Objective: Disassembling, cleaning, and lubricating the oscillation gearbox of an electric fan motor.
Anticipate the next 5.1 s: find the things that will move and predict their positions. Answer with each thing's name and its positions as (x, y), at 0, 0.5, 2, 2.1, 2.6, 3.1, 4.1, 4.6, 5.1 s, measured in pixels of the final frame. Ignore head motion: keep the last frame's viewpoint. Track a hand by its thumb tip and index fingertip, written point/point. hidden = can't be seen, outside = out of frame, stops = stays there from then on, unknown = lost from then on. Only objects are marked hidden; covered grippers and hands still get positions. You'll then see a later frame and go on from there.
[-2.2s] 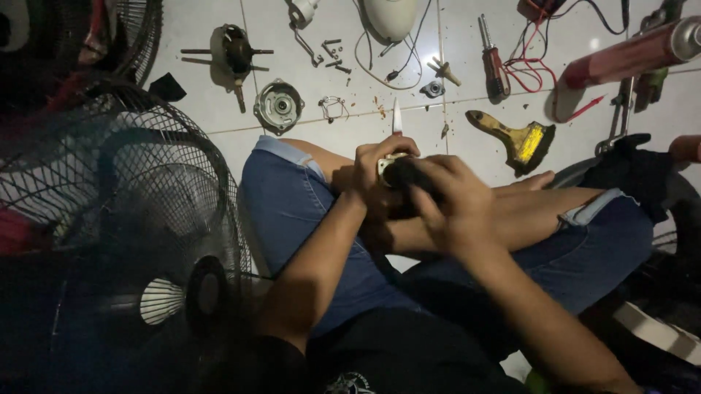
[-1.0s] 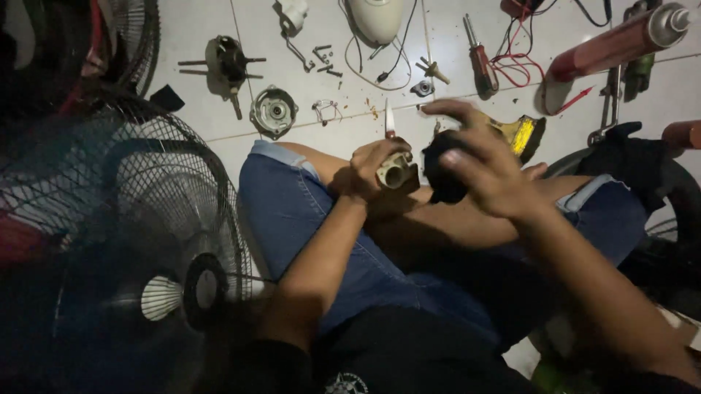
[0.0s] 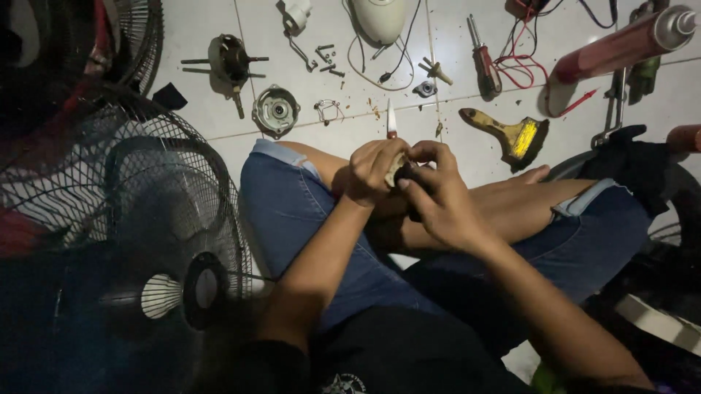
black cleaning rag: (412, 182) (435, 173) (449, 156) (422, 154) (406, 156) (416, 165) (418, 170) (415, 176) (412, 175)
left hand: (412, 179)/(406, 144) (412, 150)/(400, 141) (422, 153)/(402, 138) (424, 166)/(406, 138) (430, 166)/(412, 158) (435, 187)/(419, 157) (420, 193)/(417, 150) (419, 191)/(418, 149) (419, 191)/(415, 142)
right hand: (401, 182)/(407, 185) (427, 197)/(428, 172) (454, 170)/(461, 161) (423, 178)/(424, 165) (420, 165)/(405, 152) (424, 175)/(412, 158) (418, 171)/(421, 162) (414, 179)/(413, 170) (420, 180)/(416, 165)

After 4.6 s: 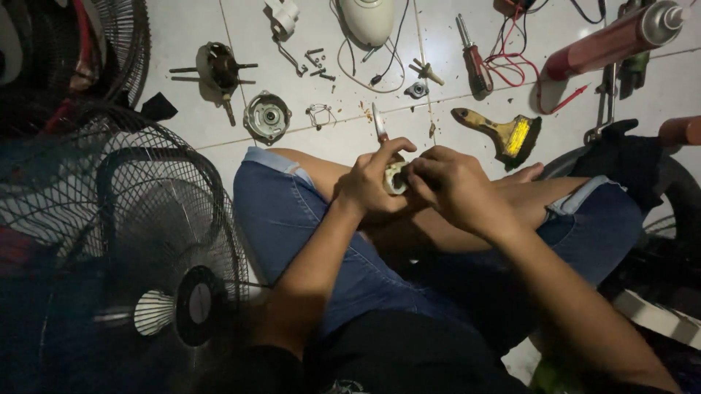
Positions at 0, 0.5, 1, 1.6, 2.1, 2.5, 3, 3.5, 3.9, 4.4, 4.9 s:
black cleaning rag: (411, 175) (408, 175) (457, 178) (434, 180) (432, 184) (442, 165) (451, 176) (436, 176) (437, 173) (454, 159) (446, 170)
left hand: (416, 190)/(413, 148) (416, 190)/(409, 141) (420, 182)/(412, 143) (422, 179)/(413, 148) (421, 182)/(417, 150) (424, 206)/(416, 148) (418, 191)/(411, 146) (411, 192)/(417, 154) (415, 195)/(420, 156) (423, 192)/(415, 158) (418, 201)/(408, 157)
right hand: (410, 179)/(408, 169) (416, 179)/(411, 164) (465, 154)/(445, 152) (412, 183)/(419, 165) (407, 187)/(421, 175) (415, 188)/(417, 173) (430, 179)/(438, 160) (420, 181)/(436, 165) (425, 175)/(446, 160) (443, 177)/(457, 157) (418, 187)/(419, 172)

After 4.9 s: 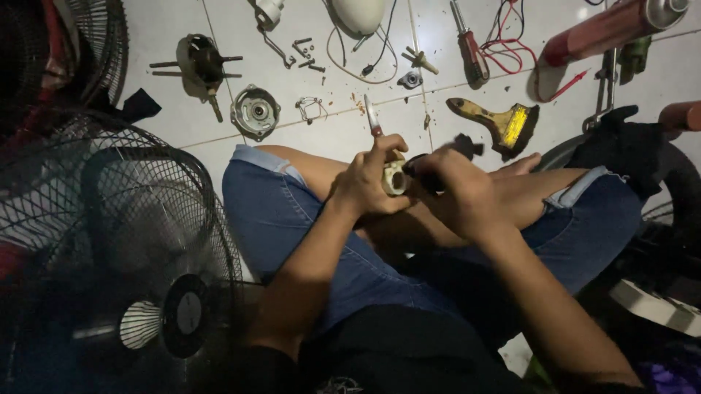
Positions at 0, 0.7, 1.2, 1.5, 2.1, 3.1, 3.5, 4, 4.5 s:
cream plastic gearbox housing: (395, 176) (398, 180) (393, 177) (397, 171) (399, 142) (410, 114) (398, 124) (396, 112) (394, 117)
black cleaning rag: (440, 162) (427, 167) (436, 161) (430, 155) (481, 137) (469, 105) (424, 97) (425, 92) (416, 95)
left hand: (412, 194)/(400, 149) (410, 187)/(409, 154) (419, 192)/(408, 147) (417, 190)/(408, 146) (386, 132)/(404, 106) (397, 100)/(413, 84) (394, 112)/(399, 87) (410, 124)/(400, 85) (412, 133)/(403, 84)
right hand: (412, 180)/(412, 165) (418, 168)/(452, 160) (395, 182)/(422, 179) (391, 192)/(414, 185) (487, 141)/(502, 127) (472, 98)/(479, 84) (408, 113)/(420, 90) (416, 102)/(417, 87) (407, 108)/(409, 89)

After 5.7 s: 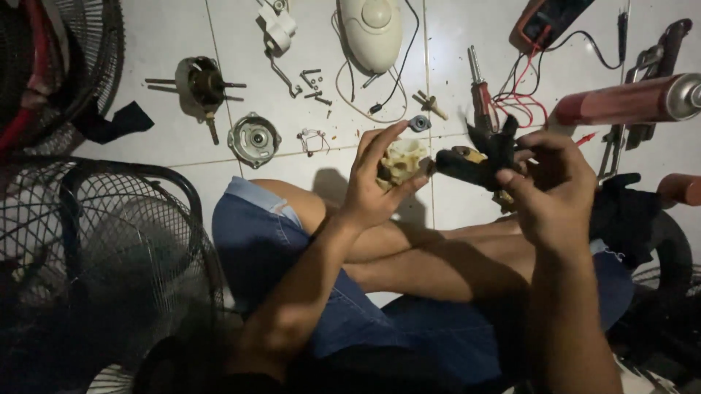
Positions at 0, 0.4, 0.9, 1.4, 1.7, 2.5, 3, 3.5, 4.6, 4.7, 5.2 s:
cream plastic gearbox housing: (402, 163) (404, 161) (404, 176) (407, 183) (400, 178) (404, 172) (415, 169) (393, 158) (395, 164) (395, 166) (391, 150)
black cleaning rag: (482, 155) (477, 177) (436, 184) (432, 176) (433, 174) (441, 172) (449, 172) (433, 190) stops
left hand: (426, 177)/(403, 123) (427, 176)/(398, 127) (426, 183)/(402, 152) (416, 188)/(409, 165) (415, 182)/(401, 162) (413, 170)/(404, 154) (415, 186)/(418, 148) (399, 174)/(402, 151) (410, 181)/(409, 146) (411, 184)/(409, 147) (411, 166)/(394, 126)
right hand: (503, 179)/(527, 144) (512, 189)/(534, 174) (428, 215)/(451, 207) (422, 231)/(418, 231) (416, 256)/(440, 232) (407, 222)/(416, 213) (422, 209)/(461, 202) (457, 181)/(472, 188) (647, 104)/(666, 94) (644, 99)/(673, 96) (641, 128)/(660, 116)

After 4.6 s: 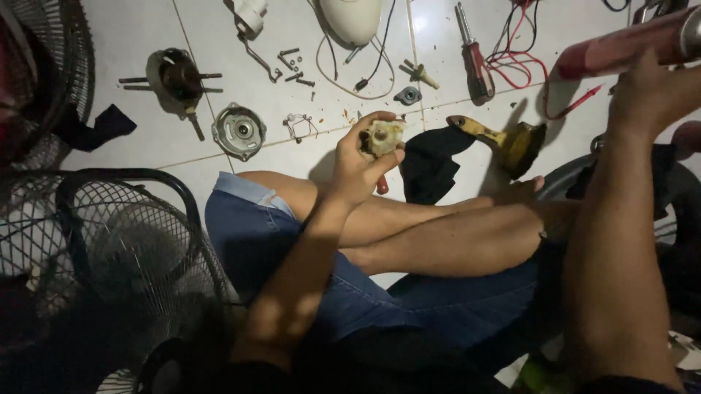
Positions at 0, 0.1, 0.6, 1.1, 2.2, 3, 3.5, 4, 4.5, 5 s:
cream plastic gearbox housing: (381, 139) (382, 142) (376, 125) (344, 110) (346, 114) (352, 114) (374, 125) stops
red aerosol spray can: (630, 48) (629, 51) (617, 46) (437, 188) (399, 199) (449, 176) (604, 56) (596, 60) (607, 70) (600, 79)
left hand: (398, 156)/(394, 119) (400, 159)/(395, 120) (398, 140)/(376, 98) (369, 124)/(346, 85) (376, 122)/(352, 90) (375, 131)/(356, 91) (394, 145)/(382, 104) (395, 148)/(384, 110) (395, 149)/(382, 106) (393, 142)/(384, 100)
right hand: (655, 47)/(676, 34) (651, 43)/(683, 36) (647, 75)/(668, 60) (436, 214)/(458, 157) (391, 214)/(405, 162) (467, 167)/(539, 96) (629, 37)/(644, 20) (633, 44)/(633, 40) (635, 48)/(683, 39) (508, 125)/(526, 95)

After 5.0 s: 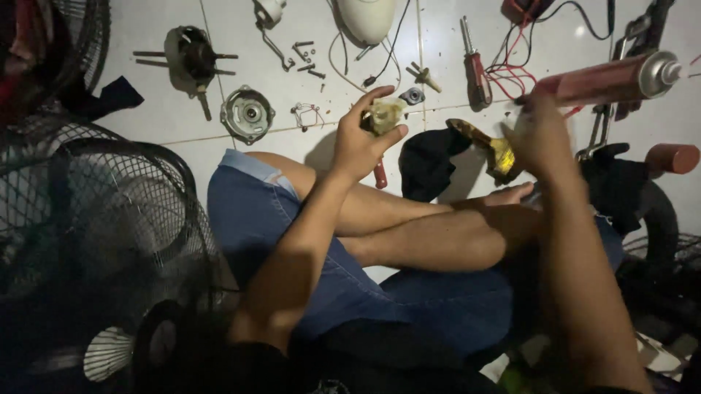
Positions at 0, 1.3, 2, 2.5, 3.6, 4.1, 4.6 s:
cream plastic gearbox housing: (384, 115) (399, 128) (389, 117) stops
black cleaning rag: (428, 161) (420, 150) (406, 126) (410, 144) (420, 149) stops
red-handled screwdriver: (473, 62) (473, 62) (473, 62) (473, 62) (484, 59) (462, 167) (452, 163)
left hand: (400, 134)/(394, 92) (401, 151)/(410, 105) (391, 138)/(388, 95) (407, 143)/(397, 96) (388, 129)/(398, 105) (402, 131)/(406, 102) (399, 129)/(407, 102)
right hand: (504, 129)/(521, 102) (424, 136)/(422, 112) (403, 139)/(396, 123) (408, 137)/(405, 124) (473, 93)/(489, 89) (488, 192)/(495, 160) (478, 187)/(488, 158)

